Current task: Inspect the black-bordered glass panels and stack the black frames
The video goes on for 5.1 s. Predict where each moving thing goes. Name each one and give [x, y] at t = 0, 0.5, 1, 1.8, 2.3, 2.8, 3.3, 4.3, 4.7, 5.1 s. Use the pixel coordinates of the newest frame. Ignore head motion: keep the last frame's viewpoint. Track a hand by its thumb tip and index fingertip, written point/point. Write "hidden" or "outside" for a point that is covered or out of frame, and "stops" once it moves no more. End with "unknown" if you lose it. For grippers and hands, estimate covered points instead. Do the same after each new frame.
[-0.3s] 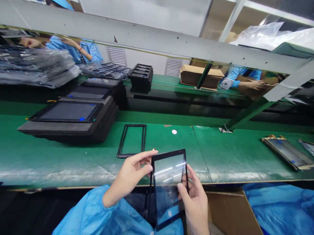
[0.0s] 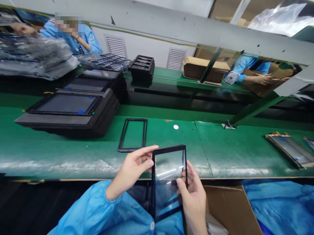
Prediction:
black-bordered glass panel: [170, 183] [170, 181] [169, 193] [168, 181] [169, 178] [169, 179] [168, 187] [169, 190] [173, 192] [172, 180]
black plastic frame: [168, 185] [168, 182] [168, 194] [167, 182] [167, 180] [167, 180] [167, 189] [166, 191] [170, 193] [171, 180]
left hand: [156, 160]/[157, 147] [157, 158]/[157, 146] [159, 170]/[160, 158] [160, 164]/[163, 155] [154, 161]/[152, 153] [155, 160]/[155, 146] [168, 170]/[174, 170] [165, 166]/[166, 165] [171, 181]/[177, 166] [160, 161]/[158, 154]
right hand: [180, 176]/[186, 162] [178, 175]/[186, 162] [193, 165]/[188, 162] [195, 167]/[185, 167] [203, 166]/[195, 175] [196, 170]/[192, 168] [189, 173]/[184, 171] [197, 166]/[185, 171] [179, 171]/[175, 172] [205, 174]/[197, 165]

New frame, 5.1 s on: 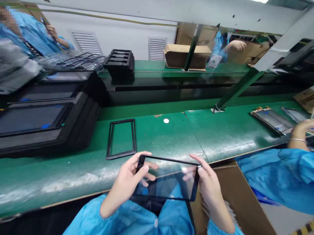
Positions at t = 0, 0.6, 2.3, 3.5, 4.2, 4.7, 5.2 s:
black-bordered glass panel: [167, 178] [165, 189] [46, 115] hidden hidden hidden hidden
black plastic frame: [167, 178] [165, 190] [42, 115] hidden hidden hidden hidden
bundle of white sleeves: [227, 212] [227, 212] [227, 212] [227, 212] [227, 212] [237, 210] [261, 206]
left hand: [150, 163]/[149, 155] [161, 172]/[166, 168] [64, 98]/[60, 95] [188, 172]/[200, 159] [207, 158]/[221, 152] [207, 157]/[221, 151] [222, 170]/[227, 157]
right hand: [199, 164]/[191, 156] [183, 169]/[181, 166] [163, 149]/[162, 143] [211, 176]/[212, 177] unknown

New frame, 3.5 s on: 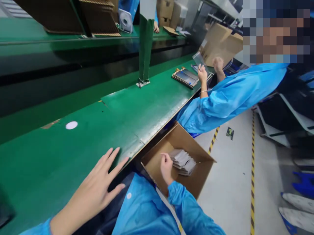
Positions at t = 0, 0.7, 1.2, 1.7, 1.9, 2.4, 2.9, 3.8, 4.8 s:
bundle of white sleeves: [183, 162] [183, 162] [183, 162] [184, 164] [147, 157] outside outside outside outside
left hand: [121, 180]/[127, 158] [144, 144]/[154, 131] [143, 144]/[153, 129] [150, 155]/[152, 138] [93, 191]/[109, 153] outside unknown

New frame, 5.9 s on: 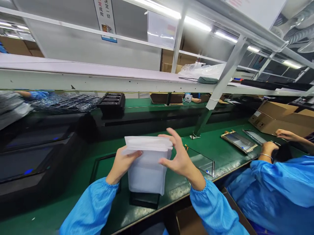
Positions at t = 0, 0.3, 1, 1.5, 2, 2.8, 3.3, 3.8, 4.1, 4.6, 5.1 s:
bundle of white sleeves: [147, 164] [148, 153] [142, 131] [62, 83] [131, 164] outside outside stops
stack of black frames: [145, 199] [146, 189] [143, 169] [141, 163] [156, 157] [147, 160] [149, 160] [142, 163] [146, 159] [149, 162] [154, 175]
left hand: [143, 151]/[139, 149] [143, 143]/[140, 141] [137, 121]/[131, 118] [67, 90]/[55, 89] [136, 139]/[131, 136] outside unknown
right hand: [157, 160]/[160, 138] [154, 174]/[166, 147] [146, 161]/[150, 153] [148, 155]/[149, 154] [147, 160]/[150, 154] [150, 158]/[155, 158] [150, 160]/[155, 159] [147, 159]/[148, 158] [149, 167]/[151, 162] [156, 165]/[162, 153] [161, 165]/[155, 151]

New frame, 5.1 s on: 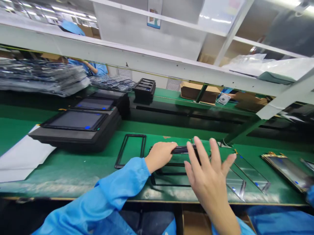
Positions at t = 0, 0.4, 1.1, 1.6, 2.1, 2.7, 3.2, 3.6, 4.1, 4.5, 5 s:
stack of black frames: [177, 166] [173, 165] [169, 154] [135, 148] stops
black plastic frame: hidden hidden hidden hidden hidden [151, 164] [155, 175] [156, 186] [153, 193] [156, 197] [159, 198]
black-bordered glass panel: [235, 183] [235, 183] [235, 183] [235, 183] [235, 183] [235, 183] [213, 190] [179, 200] [167, 204] [165, 200] [162, 197]
left hand: [172, 151]/[177, 151] [167, 151]/[174, 141] [166, 152]/[160, 140] [127, 147]/[125, 135] [129, 147]/[128, 138] [141, 147]/[140, 146] [147, 156]/[147, 147] [149, 166]/[152, 156] [145, 172]/[149, 161] stops
right hand: [189, 160]/[189, 145] [180, 151]/[176, 141] [177, 155]/[179, 148] [143, 154]/[148, 142] [145, 157]/[144, 145] [180, 164]/[181, 154] [219, 207]/[212, 195] [191, 191]/[194, 176] [179, 190]/[181, 175] [174, 192]/[180, 175] [171, 193]/[179, 177]

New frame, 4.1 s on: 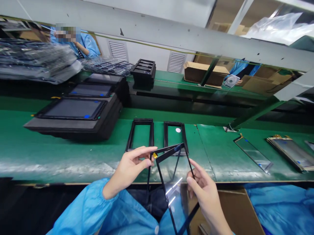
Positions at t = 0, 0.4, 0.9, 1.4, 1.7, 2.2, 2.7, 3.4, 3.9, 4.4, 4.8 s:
black plastic frame: [164, 180] [167, 183] [169, 183] [169, 181] [168, 180] [168, 190] [169, 191] [168, 175] [168, 177] [165, 183] [157, 185]
black-bordered glass panel: [178, 188] [175, 184] [171, 181] [169, 177] [167, 178] [171, 186] [172, 187] [169, 172] [171, 173] [166, 179] [160, 180]
left hand: [154, 160]/[157, 149] [155, 161]/[157, 149] [155, 160]/[156, 147] [155, 159]/[155, 147] [155, 160]/[155, 149] [157, 168]/[157, 158] [158, 170]/[161, 159] [153, 160]/[154, 155] [152, 162]/[152, 162] [164, 166]/[170, 164] [170, 171]/[178, 172]
right hand: [188, 175]/[189, 160] [184, 176]/[188, 160] [180, 177]/[186, 162] [178, 177]/[185, 161] [183, 175]/[187, 161] [186, 162]/[184, 161] [184, 163]/[181, 164] [197, 161]/[190, 172] [199, 163]/[192, 172] [189, 171]/[187, 168] [180, 172]/[174, 164]

